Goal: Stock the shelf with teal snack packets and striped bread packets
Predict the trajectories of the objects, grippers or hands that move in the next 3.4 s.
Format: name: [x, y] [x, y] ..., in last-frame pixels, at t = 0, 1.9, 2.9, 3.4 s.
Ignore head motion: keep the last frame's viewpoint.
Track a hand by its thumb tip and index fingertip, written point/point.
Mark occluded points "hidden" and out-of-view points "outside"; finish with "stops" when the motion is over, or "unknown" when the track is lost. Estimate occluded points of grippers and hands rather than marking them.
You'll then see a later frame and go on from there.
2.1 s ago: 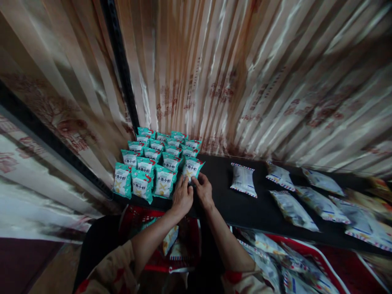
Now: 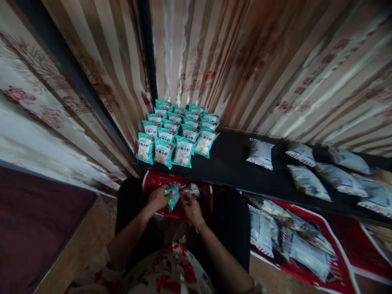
teal snack packet: [173, 196] [201, 190] [208, 151] [204, 152]
left hand: [170, 194]/[169, 189] [203, 189]/[200, 181] [202, 177]/[204, 165] [199, 177]/[203, 166]
right hand: [182, 199]/[180, 194] [213, 201]/[208, 187] [211, 160]/[218, 152] [207, 160]/[213, 152]

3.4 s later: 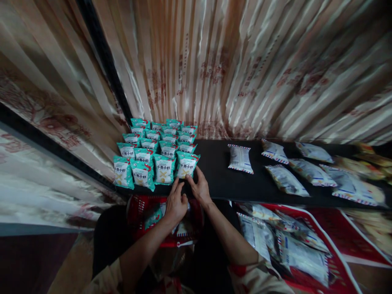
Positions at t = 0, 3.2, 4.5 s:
teal snack packet: [155, 216] [160, 220] [185, 223]
left hand: [183, 195]/[185, 183] [158, 218]/[159, 216] [187, 239]/[178, 221]
right hand: [189, 175]/[194, 165] [166, 224]/[167, 225] [187, 242]/[194, 221]

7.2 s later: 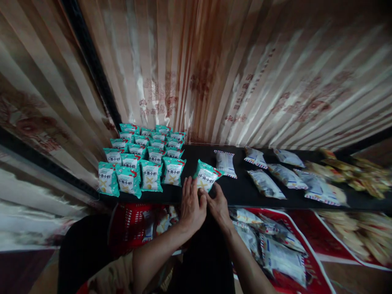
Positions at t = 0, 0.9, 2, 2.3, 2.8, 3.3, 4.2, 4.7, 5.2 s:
teal snack packet: [206, 177] [199, 144] [192, 143] [192, 144] [192, 144] [192, 144] [207, 146] [193, 197] [175, 188]
left hand: [200, 196]/[196, 180] [201, 154]/[199, 151] [207, 161]/[203, 156] [209, 176]/[205, 168] [177, 225]/[182, 219] [182, 215]/[187, 210] unknown
right hand: [203, 189]/[208, 182] [200, 153]/[202, 149] [196, 149]/[199, 144] [198, 151]/[200, 145] [196, 183]/[197, 179] [198, 165]/[199, 161] [206, 154]/[209, 153] [190, 214]/[198, 204] [176, 201]/[183, 193]

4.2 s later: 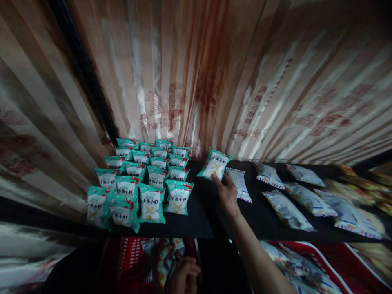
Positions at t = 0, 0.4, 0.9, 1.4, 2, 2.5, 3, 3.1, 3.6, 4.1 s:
teal snack packet: [215, 166] [205, 239] [180, 223] [181, 215] [184, 220] [182, 218] [180, 216] [181, 219] [178, 219] [174, 217]
right hand: [214, 175]/[217, 172] [202, 265]/[209, 245] [182, 241]/[190, 226] [182, 235]/[190, 220] [180, 236]/[193, 216] [178, 229]/[191, 213] [174, 230]/[186, 217] [174, 230]/[185, 217] [178, 232]/[182, 217] [176, 232]/[180, 215]

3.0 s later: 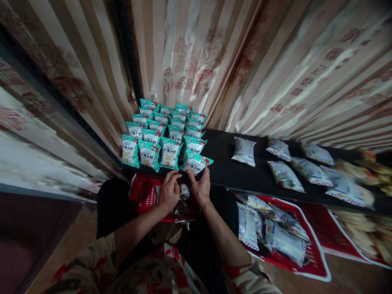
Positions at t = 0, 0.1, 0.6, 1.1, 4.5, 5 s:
teal snack packet: [195, 163] [196, 165] [195, 163] [192, 162] [193, 154] [194, 154]
left hand: [175, 184]/[183, 177] [178, 184]/[186, 174] [181, 176]/[194, 168] [184, 175]/[191, 166] [185, 170]/[194, 162] [185, 171]/[193, 162]

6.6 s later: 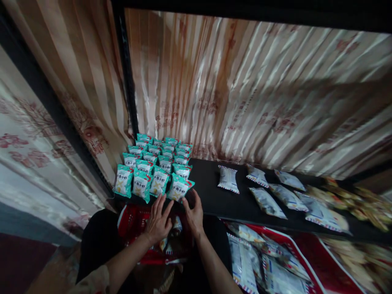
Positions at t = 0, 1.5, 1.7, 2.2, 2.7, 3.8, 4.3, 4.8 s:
left hand: [167, 217]/[173, 202] [140, 209]/[144, 195] [142, 211]/[145, 197] [156, 211]/[162, 198] [157, 209]/[162, 201] [158, 212]/[163, 193] [158, 207]/[163, 189] [160, 205]/[165, 190]
right hand: [185, 199]/[192, 191] [159, 207]/[158, 195] [159, 207]/[157, 197] [173, 174]/[168, 168] [138, 217]/[135, 203] [162, 169]/[163, 171] [159, 165]/[160, 168] [163, 166]/[164, 167]

